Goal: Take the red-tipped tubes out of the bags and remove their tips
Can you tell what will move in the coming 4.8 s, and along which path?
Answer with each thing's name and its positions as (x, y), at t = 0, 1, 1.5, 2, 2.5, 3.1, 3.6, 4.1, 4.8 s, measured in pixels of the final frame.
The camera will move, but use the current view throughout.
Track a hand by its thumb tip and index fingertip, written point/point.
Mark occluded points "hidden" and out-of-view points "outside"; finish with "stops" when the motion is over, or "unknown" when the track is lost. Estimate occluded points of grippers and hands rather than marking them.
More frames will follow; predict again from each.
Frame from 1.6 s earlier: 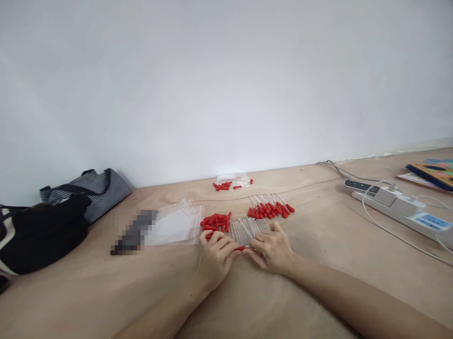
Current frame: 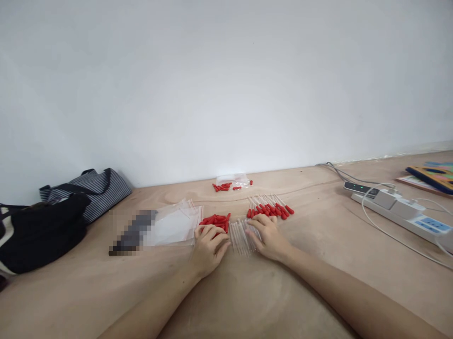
red rubber tip: hidden (257, 213) (253, 217) (234, 241) (239, 242) (236, 237) (199, 224) hidden hidden
clear glass tube: hidden (252, 202) (244, 206) (245, 235) (250, 238) (252, 233) (264, 227) (258, 234) hidden
left hand: (229, 241)/(230, 241) (227, 240)/(228, 243) (239, 235)/(243, 232) (237, 239)/(240, 237) (240, 243)/(241, 241) (236, 238)/(238, 236) (204, 223)/(202, 224) (218, 225)/(218, 226) (225, 232)/(226, 230)
right hand: (249, 231)/(246, 226) (260, 211)/(259, 213) (259, 221)/(255, 221) (250, 236)/(247, 228) (251, 238)/(247, 239) (251, 230)/(254, 233) (268, 222)/(260, 220) (259, 230)/(253, 234) (263, 213)/(261, 215)

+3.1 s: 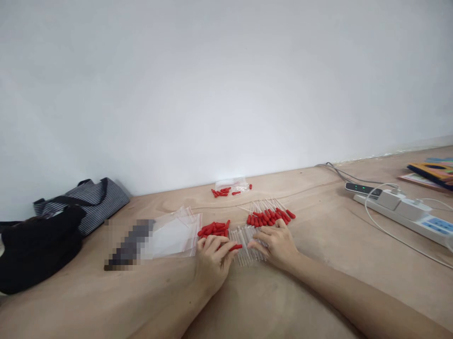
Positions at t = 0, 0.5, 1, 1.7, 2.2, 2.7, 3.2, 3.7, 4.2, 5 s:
red rubber tip: (236, 247) (198, 234) hidden hidden hidden hidden hidden hidden hidden hidden
clear glass tube: (253, 242) (266, 235) (259, 242) hidden hidden hidden hidden hidden hidden hidden
red rubber tip: hidden hidden hidden hidden (253, 211) (238, 243) (240, 258) (240, 259) (218, 215) (217, 214)
clear glass tube: hidden hidden hidden hidden (246, 201) (245, 230) (252, 254) (252, 257) (271, 230) (271, 241)
left hand: (236, 249)/(238, 246) (203, 233)/(201, 234) (218, 234)/(217, 235) (225, 242)/(226, 240) (231, 242)/(235, 240) (240, 244)/(241, 244) (242, 257)/(244, 254) (242, 257)/(244, 258) (219, 216)/(217, 216) (235, 258)/(236, 259)
right hand: (252, 239)/(255, 241) (270, 229)/(261, 227) (261, 238)/(255, 242) (264, 219)/(262, 221) (256, 215)/(256, 215) (255, 242)/(252, 235) (253, 252)/(248, 256) (248, 256)/(258, 258) (274, 229)/(262, 216) (270, 223)/(265, 224)

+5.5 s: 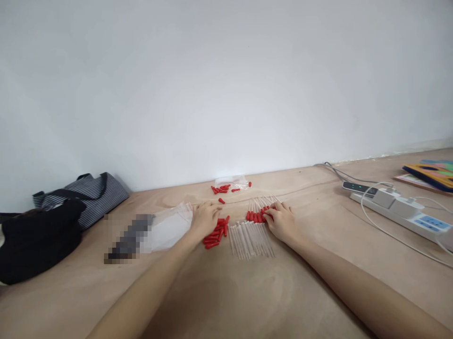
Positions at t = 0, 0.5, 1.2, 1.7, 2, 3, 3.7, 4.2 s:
red rubber tip: (222, 201) (224, 190) hidden hidden hidden hidden hidden hidden
red rubber tip: hidden hidden (261, 213) (254, 223) (245, 239) (242, 258) (203, 228) (199, 236)
clear glass tube: hidden hidden (254, 201) (247, 209) (234, 221) (252, 256) (270, 232) (270, 238)
left hand: (219, 212)/(223, 211) (228, 201)/(227, 195) (226, 243)/(224, 236) (224, 243)/(223, 238) (240, 240)/(242, 242) (240, 259)/(239, 262) (212, 226)/(211, 221) (204, 239)/(196, 244)
right hand: (266, 213)/(265, 216) (269, 212)/(267, 212) (265, 220)/(265, 220) (258, 231)/(259, 230) (251, 245)/(252, 248) (257, 254)/(252, 259) (273, 229)/(263, 227) (275, 233)/(267, 233)

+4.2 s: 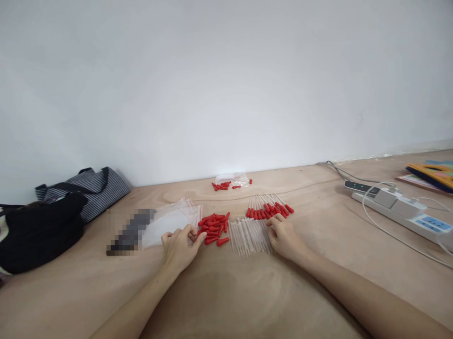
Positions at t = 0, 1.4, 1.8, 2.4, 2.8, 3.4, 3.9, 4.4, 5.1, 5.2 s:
red rubber tip: hidden (271, 209) (253, 219) (234, 250) (241, 256) (240, 257) (200, 232) (200, 236) hidden hidden
clear glass tube: hidden (265, 200) (245, 207) (246, 244) (252, 254) (252, 256) (273, 229) (272, 236) hidden hidden
left hand: (204, 234)/(196, 239) (228, 253)/(228, 259) (239, 237)/(244, 234) (234, 252)/(239, 250) (241, 256)/(239, 260) (239, 258)/(240, 257) (202, 232)/(204, 229) (204, 239)/(201, 236) (229, 253)/(230, 257) (228, 253)/(229, 256)
right hand: (274, 230)/(266, 230) (271, 209)/(270, 211) (260, 227)/(257, 226) (256, 248)/(247, 241) (258, 254)/(247, 252) (259, 259)/(238, 252) (279, 222)/(273, 222) (280, 234)/(273, 231) (279, 212)/(277, 211) (278, 211)/(278, 212)

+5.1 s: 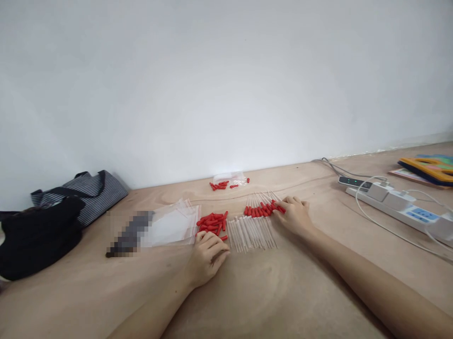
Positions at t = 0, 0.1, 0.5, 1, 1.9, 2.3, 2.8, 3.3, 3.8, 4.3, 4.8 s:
red rubber tip: (280, 209) (280, 210) (271, 212) (234, 234) (237, 248) (193, 224) (193, 231) hidden hidden hidden hidden
clear glass tube: (273, 199) (273, 199) (264, 200) (243, 228) (249, 248) (274, 224) (272, 233) hidden hidden hidden hidden
red rubber tip: hidden hidden hidden hidden hidden hidden hidden hidden (284, 205) (284, 205) (240, 246)
clear glass tube: hidden hidden hidden hidden hidden hidden hidden hidden (275, 196) (275, 197) (229, 219)
left hand: (228, 250)/(229, 254) (227, 250)/(228, 254) (232, 245)/(236, 247) (240, 236)/(240, 240) (237, 250)/(237, 252) (198, 223)/(194, 220) (194, 221)/(192, 233) (204, 227)/(202, 232) (234, 250)/(233, 253) (234, 249)/(234, 252) (238, 235)/(244, 235)
right hand: (276, 209)/(275, 209) (275, 208)/(275, 210) (268, 213)/(266, 215) (253, 238)/(252, 236) (262, 246)/(246, 245) (281, 223)/(270, 219) (276, 227)/(271, 232) (281, 214)/(278, 215) (279, 203)/(279, 206) (279, 203)/(278, 205) (244, 249)/(240, 247)

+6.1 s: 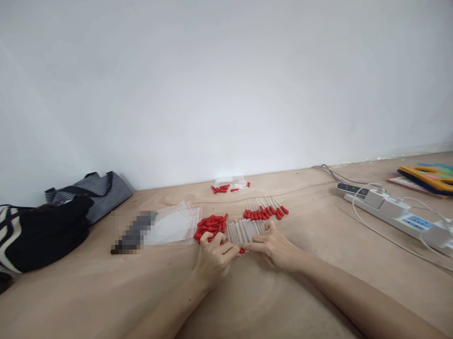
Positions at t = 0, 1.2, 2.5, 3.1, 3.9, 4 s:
red rubber tip: (241, 251) (189, 234) (187, 235) (187, 235) hidden hidden
clear glass tube: (251, 250) (271, 233) hidden hidden hidden hidden
red rubber tip: hidden hidden (252, 219) (236, 246) (212, 235) (197, 224)
clear glass tube: hidden hidden (240, 207) (248, 243) (268, 228) (274, 219)
left hand: (240, 250)/(238, 255) (191, 230)/(189, 233) (236, 243)/(240, 237) (236, 247)/(238, 246) (216, 234)/(217, 235) (201, 225)/(200, 224)
right hand: (257, 247)/(241, 249) (275, 228)/(269, 231) (262, 226)/(256, 223) (249, 241)/(242, 235) (270, 228)/(254, 221) (276, 219)/(266, 212)

